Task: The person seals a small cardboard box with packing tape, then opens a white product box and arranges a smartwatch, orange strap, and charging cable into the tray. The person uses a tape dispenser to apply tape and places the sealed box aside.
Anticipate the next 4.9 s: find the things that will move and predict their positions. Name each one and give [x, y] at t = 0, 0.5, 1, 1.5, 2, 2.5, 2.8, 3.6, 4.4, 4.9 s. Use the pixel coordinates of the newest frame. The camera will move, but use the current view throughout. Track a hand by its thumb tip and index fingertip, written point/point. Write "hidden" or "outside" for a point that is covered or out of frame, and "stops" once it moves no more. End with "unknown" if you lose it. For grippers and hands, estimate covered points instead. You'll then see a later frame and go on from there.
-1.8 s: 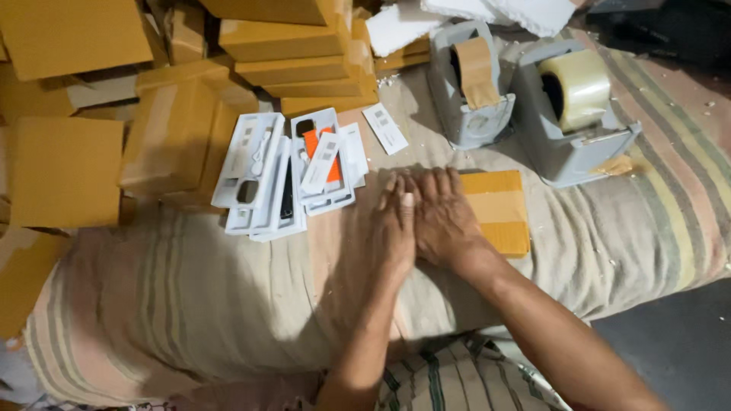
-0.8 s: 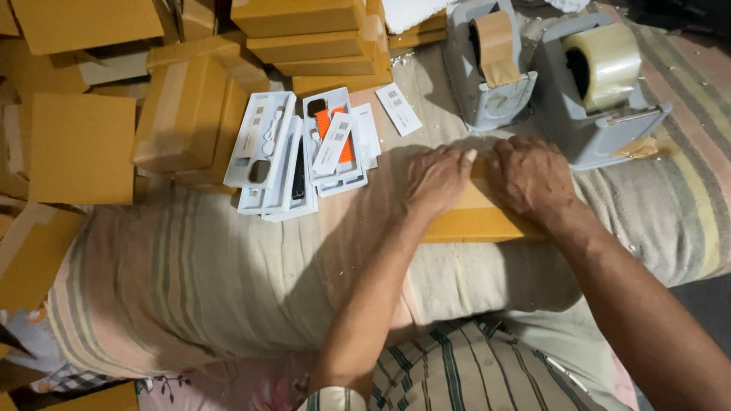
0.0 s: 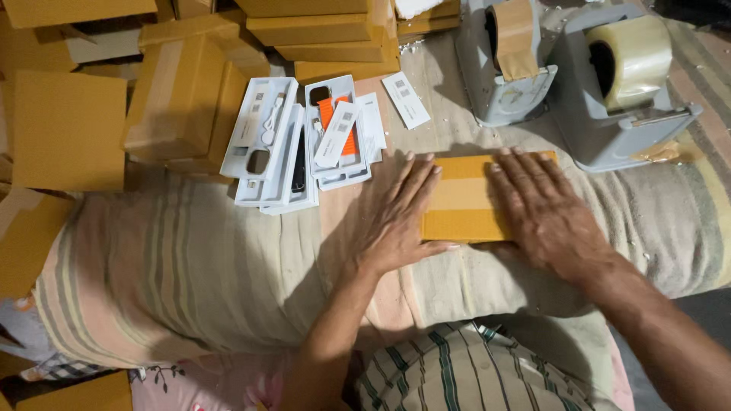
small taped cardboard box: [489, 198] [482, 197] [490, 194] [489, 195] [491, 195] [492, 195] [485, 194] [488, 193] [457, 212] [441, 204]
left hand: [449, 257]/[431, 172] [474, 260]/[445, 173] [451, 145]/[439, 153] [467, 158]/[440, 162] [456, 144]/[444, 155] [460, 152]/[451, 159] [463, 146]/[458, 151] [457, 249]/[453, 159] [471, 255]/[412, 225] [464, 264]/[409, 205]
right hand: [480, 243]/[495, 162] [472, 256]/[499, 166] [459, 174]/[470, 160] [479, 164]/[504, 156] [460, 160]/[475, 158] [486, 169]/[498, 158] [469, 163]/[481, 157] [469, 241]/[474, 152] [476, 296]/[509, 218] [526, 240]/[518, 220]

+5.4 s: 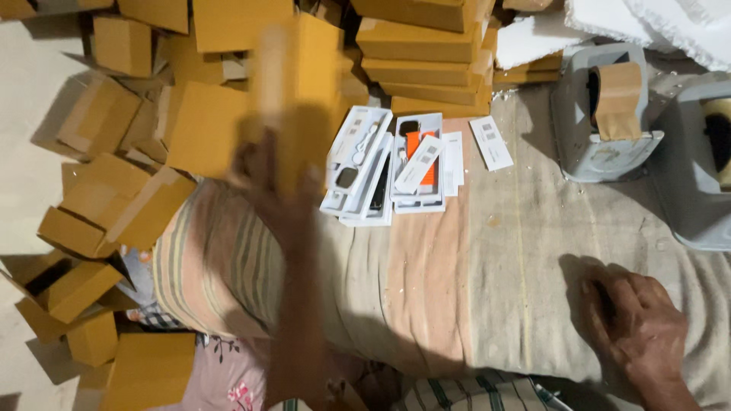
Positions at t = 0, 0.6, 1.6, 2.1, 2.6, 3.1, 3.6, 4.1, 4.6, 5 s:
white product tray: [418, 162] [418, 162] [418, 162] [418, 162] [418, 162] [422, 159] [433, 173] [575, 205] [572, 213] [519, 170]
smartwatch body: [408, 127] [408, 127] [408, 127] [408, 127] [408, 127] [408, 127] [416, 148] [463, 158] [525, 171] [585, 183]
long orange strap: [429, 170] [429, 170] [429, 170] [429, 170] [429, 170] [429, 170] [446, 187] [475, 179] [511, 170] [511, 170]
short orange strap with buckle: [412, 143] [412, 143] [412, 143] [412, 143] [412, 143] [412, 143] [416, 162] [443, 169] [490, 181] [557, 198]
white printed paper sleeve: [419, 164] [419, 164] [419, 164] [419, 164] [419, 164] [419, 164] [429, 172] [450, 179] [487, 190] [537, 204]
left hand: [311, 175]/[268, 146] [375, 186]/[357, 171] [593, 238]/[576, 239] [589, 229]/[575, 232] [492, 202]/[478, 189] [430, 199]/[429, 190] [451, 223]/[452, 216] [529, 240]/[527, 236] [557, 262]/[523, 182] [506, 227]/[477, 168]
right hand: [588, 293]/[595, 272] [585, 296]/[592, 273] outside unknown

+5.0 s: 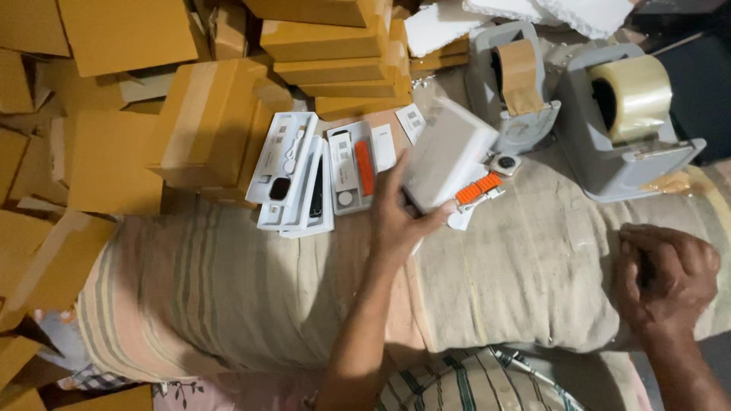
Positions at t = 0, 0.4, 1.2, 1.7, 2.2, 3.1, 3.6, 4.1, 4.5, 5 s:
white product tray: [448, 154] [416, 240] [387, 246] [382, 247] [380, 247] [453, 205] [449, 203] [456, 200] [457, 205] [453, 208]
smartwatch body: [505, 163] [505, 163] [505, 163] [505, 163] [505, 163] [516, 155] [481, 164] [487, 161] [490, 165] [472, 170]
long orange strap: [439, 156] [439, 156] [439, 156] [463, 168] [516, 208] [516, 208] hidden hidden hidden hidden
white printed paper sleeve: [411, 121] [411, 121] [411, 121] [411, 121] [412, 126] [398, 136] stops
left hand: [440, 212]/[405, 159] [381, 248]/[437, 230] [353, 251]/[404, 228] [348, 250]/[401, 229] [346, 251]/[399, 228] [426, 202]/[416, 186] [416, 203]/[411, 188] [421, 198]/[421, 190] [420, 203]/[423, 195] [441, 168]/[458, 160]
right hand: [632, 254]/[632, 252] [523, 257]/[523, 240] [476, 220]/[474, 201] [484, 189]/[486, 178] [413, 143]/[410, 118] [507, 156]/[534, 148] [514, 143]/[488, 151] [555, 141]/[493, 148] [566, 146]/[494, 151] [556, 161]/[483, 148]

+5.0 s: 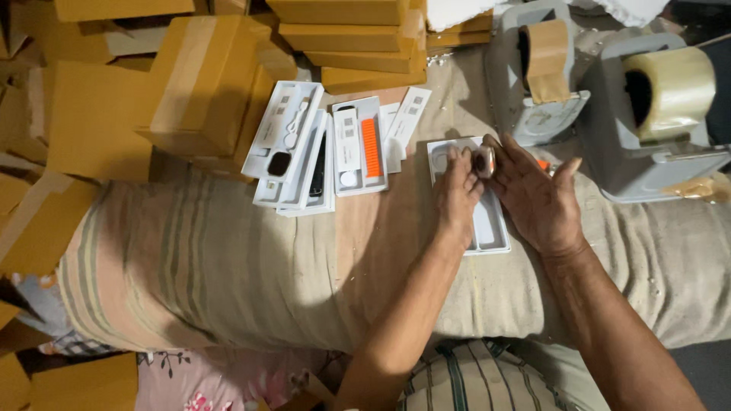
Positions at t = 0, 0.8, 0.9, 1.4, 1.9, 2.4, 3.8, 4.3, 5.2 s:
smartwatch body: [484, 161] [463, 168] [461, 168] [433, 174] [448, 173] [427, 176] [429, 190] [468, 172] [513, 193]
left hand: [450, 155]/[468, 148] [443, 157]/[464, 153] [439, 154]/[459, 152] [401, 154]/[456, 147] [390, 158]/[462, 139] [364, 170]/[440, 134] [381, 163]/[436, 177] [448, 138]/[479, 154] [514, 181]/[515, 133]
right hand: [582, 160]/[499, 138] [606, 155]/[509, 135] [607, 154]/[510, 134] [604, 153]/[507, 136] [600, 152]/[505, 136] [600, 153]/[504, 138] [580, 145]/[489, 140] [583, 146]/[491, 141] [568, 158]/[487, 153]

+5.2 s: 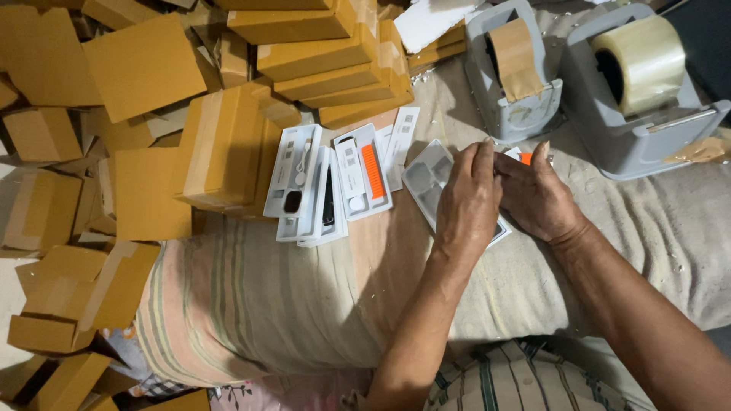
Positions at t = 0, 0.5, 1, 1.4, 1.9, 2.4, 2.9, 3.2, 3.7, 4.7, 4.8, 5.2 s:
white product tray: [445, 194] [445, 194] [445, 194] [445, 194] [445, 194] [445, 194] [445, 194] [445, 194] [480, 218] [471, 211] stops
smartwatch body: [501, 191] [531, 202] [508, 218] [489, 219] [484, 223] [402, 182] [412, 184] [412, 186] [451, 175] stops
left hand: [500, 179]/[487, 136] [548, 197]/[523, 139] [505, 180]/[485, 151] [491, 226]/[485, 196] [489, 233]/[486, 212] [402, 181]/[394, 170] [409, 182]/[403, 172] [412, 189]/[395, 172] [455, 228]/[433, 193] [477, 209]/[451, 169] [478, 208]/[452, 170] [551, 157]/[538, 179]
right hand: [546, 148]/[474, 157] [614, 131]/[506, 125] [624, 133]/[515, 121] [607, 129]/[510, 128] [582, 129]/[503, 133] [545, 140]/[487, 146] [539, 142]/[485, 145] [538, 142]/[484, 145] [562, 138]/[503, 139] [503, 289]/[499, 249] [509, 294]/[505, 253] outside

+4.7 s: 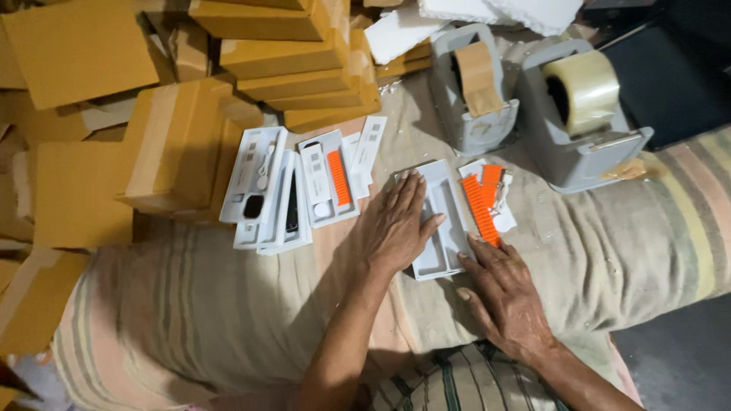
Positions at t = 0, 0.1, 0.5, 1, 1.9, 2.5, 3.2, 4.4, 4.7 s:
piece of clear tape: hidden hidden hidden hidden [632, 162] [631, 171] [647, 173] [475, 254] [457, 243]
left hand: [442, 217]/[418, 178] [443, 216]/[418, 179] [512, 169]/[500, 190] [594, 65]/[570, 109] [595, 111]/[579, 115] [578, 111]/[558, 125] [649, 151]/[648, 163] [449, 294]/[464, 247] [412, 262]/[388, 232]
right hand: [467, 293]/[464, 255] [472, 298]/[469, 259] [687, 115]/[688, 115] [624, 115]/[616, 121] [647, 165]/[640, 176] [652, 180]/[697, 137] [642, 182]/[660, 155] [491, 258]/[508, 204] [470, 239]/[476, 177]

